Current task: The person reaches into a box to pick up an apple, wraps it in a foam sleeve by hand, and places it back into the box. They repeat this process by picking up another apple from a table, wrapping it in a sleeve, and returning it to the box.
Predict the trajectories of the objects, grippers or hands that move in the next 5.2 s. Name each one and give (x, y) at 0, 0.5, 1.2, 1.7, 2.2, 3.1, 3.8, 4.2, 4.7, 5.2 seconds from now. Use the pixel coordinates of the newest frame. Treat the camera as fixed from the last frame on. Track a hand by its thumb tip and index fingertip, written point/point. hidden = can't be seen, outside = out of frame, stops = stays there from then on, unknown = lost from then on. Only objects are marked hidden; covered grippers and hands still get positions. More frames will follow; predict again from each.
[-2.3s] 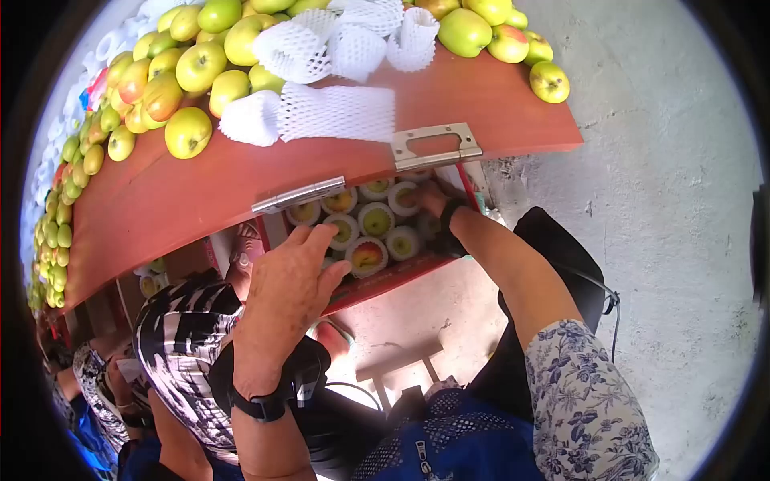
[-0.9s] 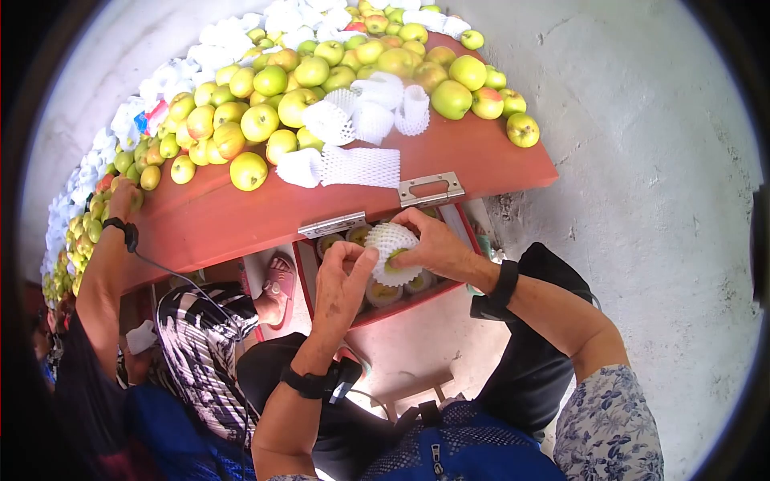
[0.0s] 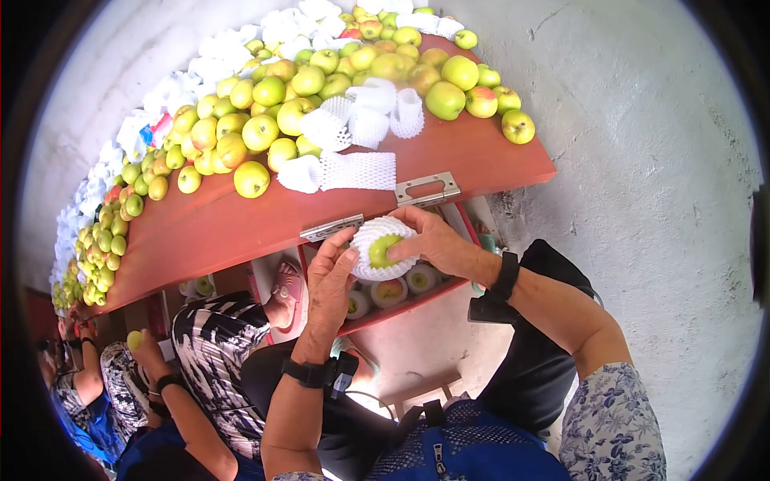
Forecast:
green apple in white foam net: (384, 249) (377, 249) (354, 231) (332, 226) (317, 226) (332, 233) (336, 263) (332, 270) (334, 260) (333, 269)
left hand: (353, 250)/(354, 232) (341, 243)/(368, 222) (315, 237)/(347, 212) (299, 237)/(329, 210) (286, 241)/(315, 208) (295, 244)/(322, 218) (280, 243)/(324, 225) (290, 245)/(322, 230) (317, 250)/(317, 233) (300, 256)/(325, 229)
right hand: (389, 257)/(382, 227) (383, 245)/(376, 224) (358, 282)/(357, 182) (336, 265)/(337, 198) (335, 271)/(350, 159) (315, 281)/(339, 191) (331, 296)/(329, 220) (328, 293)/(322, 232) (335, 287)/(326, 226) (375, 296)/(333, 217)

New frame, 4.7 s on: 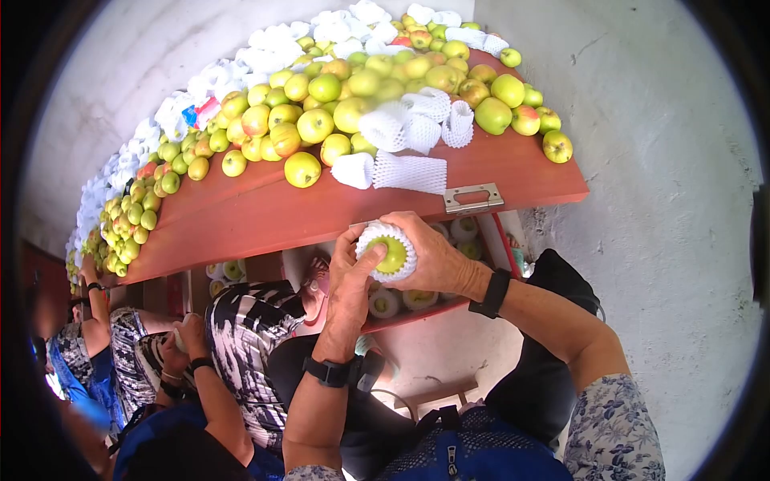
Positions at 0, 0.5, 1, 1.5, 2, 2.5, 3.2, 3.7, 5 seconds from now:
green apple in white foam net: (386, 253) (392, 260) (410, 255) (415, 271) (394, 279) (400, 254) hidden hidden (423, 230)
left hand: (373, 241)/(368, 227) (358, 244)/(379, 223) (364, 244)/(386, 227) (352, 229)/(364, 231) (362, 231)/(373, 224) (363, 227)/(374, 222) (388, 244)/(391, 236) (400, 253)/(398, 239) (384, 256)/(378, 236)
right hand: (384, 279)/(384, 219) (424, 290)/(389, 212) (416, 315)/(394, 208) (435, 289)/(416, 229) (480, 266)/(460, 242) (455, 263)/(446, 231) (452, 254)/(447, 237) (452, 263)/(449, 236) (455, 274)/(454, 240)

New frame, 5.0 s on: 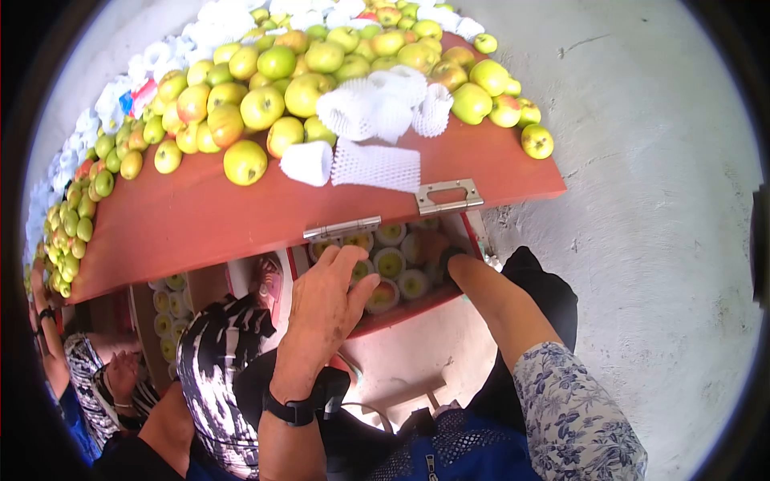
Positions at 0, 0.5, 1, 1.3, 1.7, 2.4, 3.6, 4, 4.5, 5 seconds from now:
green apple in white foam net: (415, 248) (420, 267) (420, 267) hidden hidden hidden hidden hidden hidden hidden
white foam net sleeve: (375, 166) (375, 166) (375, 166) (375, 166) (375, 166) (377, 163) (388, 173) (396, 182) (401, 198) (399, 211)
left hand: (374, 280)/(362, 256) (378, 264)/(371, 261) (360, 234)/(352, 252) (360, 224)/(355, 246) (372, 186)/(370, 216) (391, 204)/(390, 210) (374, 194)/(362, 185) (380, 201)/(366, 189) (445, 237)/(398, 201) (396, 228)/(389, 204)
right hand: (418, 263)/(414, 227) (432, 260)/(425, 238) (401, 211)/(402, 203) (395, 199)/(397, 187) (409, 193)/(410, 172) (420, 184)/(415, 171) (450, 166)/(421, 148) (435, 186)/(413, 159) (416, 227)/(416, 202) (427, 213)/(434, 199)

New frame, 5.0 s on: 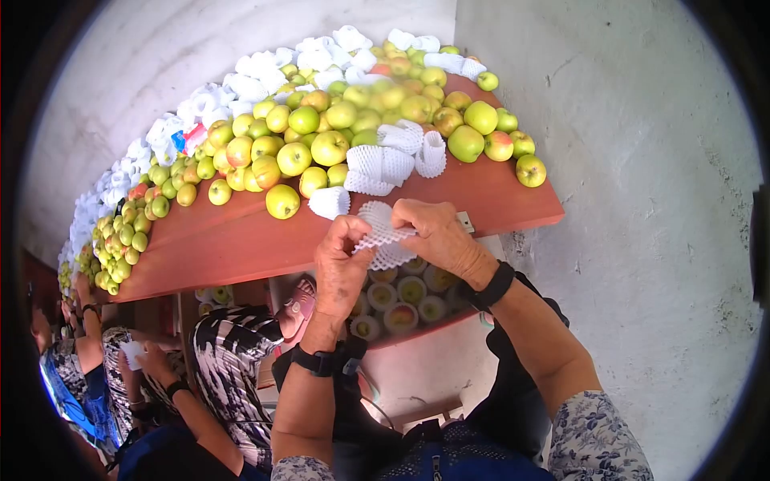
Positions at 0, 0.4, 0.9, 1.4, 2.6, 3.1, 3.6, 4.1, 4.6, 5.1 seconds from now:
white foam net sleeve: (384, 237) (385, 231) (380, 231) (369, 232) (379, 242) (365, 239) (372, 235) (381, 224) (374, 214) (369, 216)
yellow-green apple: (531, 171) (531, 171) (531, 171) (531, 171) (525, 170) (526, 171) (462, 190) (365, 288) (383, 254) (398, 253)
left hand: (376, 248)/(367, 227) (358, 244)/(360, 223) (354, 237)/(357, 221) (348, 229)/(347, 214) (356, 238)/(367, 225) (346, 238)/(351, 220) (351, 235)/(353, 213) (367, 228)/(368, 221) (370, 221)/(377, 221) (370, 226)/(378, 217)
right hand: (401, 235)/(404, 221) (406, 224)/(396, 206) (403, 225)/(397, 205) (400, 228)/(399, 211) (523, 174)/(532, 158) (513, 180)/(533, 161) (468, 215)/(459, 162) (380, 323)/(348, 262) (393, 285)/(379, 220) (408, 284)/(387, 205)

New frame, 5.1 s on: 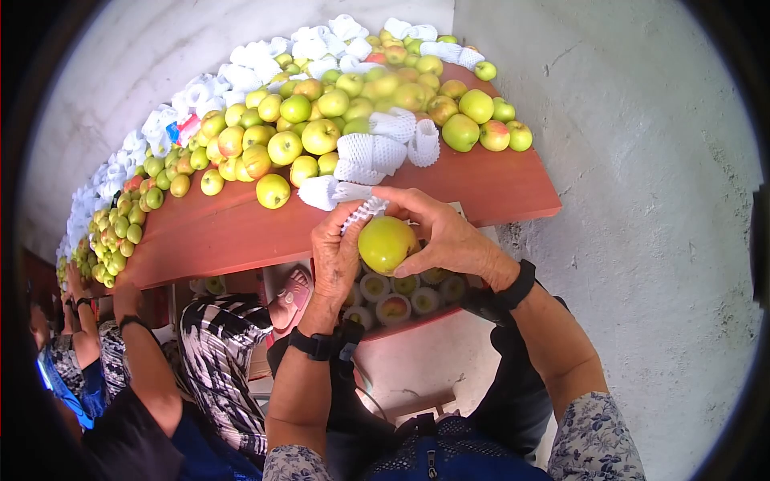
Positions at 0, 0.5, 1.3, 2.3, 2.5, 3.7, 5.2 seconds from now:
yellow-green apple: (387, 244) (391, 223) (385, 208) (366, 221) (369, 220) (347, 234) (360, 219)
left hand: (361, 216)/(369, 206) (362, 222)/(363, 201) (381, 227)/(364, 206) (365, 227)/(355, 198) (368, 226)/(357, 200) (354, 220)/(344, 210) (326, 216)/(328, 216)
right hand: (397, 276)/(377, 195) (394, 250)/(389, 196) (381, 224)/(395, 186) (402, 202)/(396, 173) (394, 202)/(384, 194) (368, 219)/(368, 212) (363, 226)/(358, 190)

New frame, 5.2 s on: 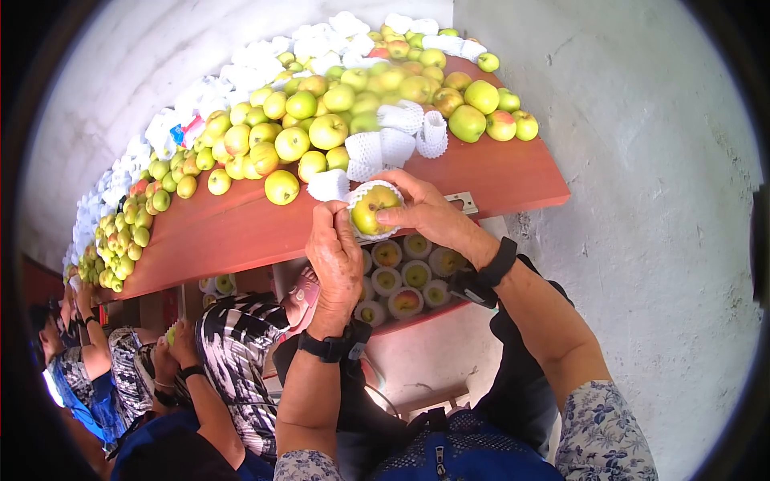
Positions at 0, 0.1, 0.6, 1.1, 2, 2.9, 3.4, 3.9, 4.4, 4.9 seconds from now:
white foam net sleeve: (374, 204) (377, 204) (360, 218) (372, 231) (362, 218) (348, 215) (349, 196) (320, 202) (346, 213) (335, 220)
yellow-green apple: (375, 210) (378, 209) (361, 221) (375, 233) (362, 219) (351, 218) (354, 205) (325, 213) (348, 223) (336, 225)
left hand: (340, 208)/(342, 209) (345, 209)/(342, 207) (355, 210)/(352, 199) (375, 225)/(365, 212) (350, 211)/(339, 197) (342, 210)/(340, 201) (292, 210)/(327, 184) (303, 208)/(316, 191) (295, 214)/(341, 187) (279, 211)/(330, 188)
right hand: (377, 218)/(371, 182) (379, 217)/(375, 180) (377, 209)/(368, 194) (377, 204)/(374, 201) (375, 199)/(365, 191) (355, 223)/(350, 197) (356, 225)/(352, 173) (341, 248)/(350, 168) (340, 267)/(353, 182) (335, 268)/(344, 189)

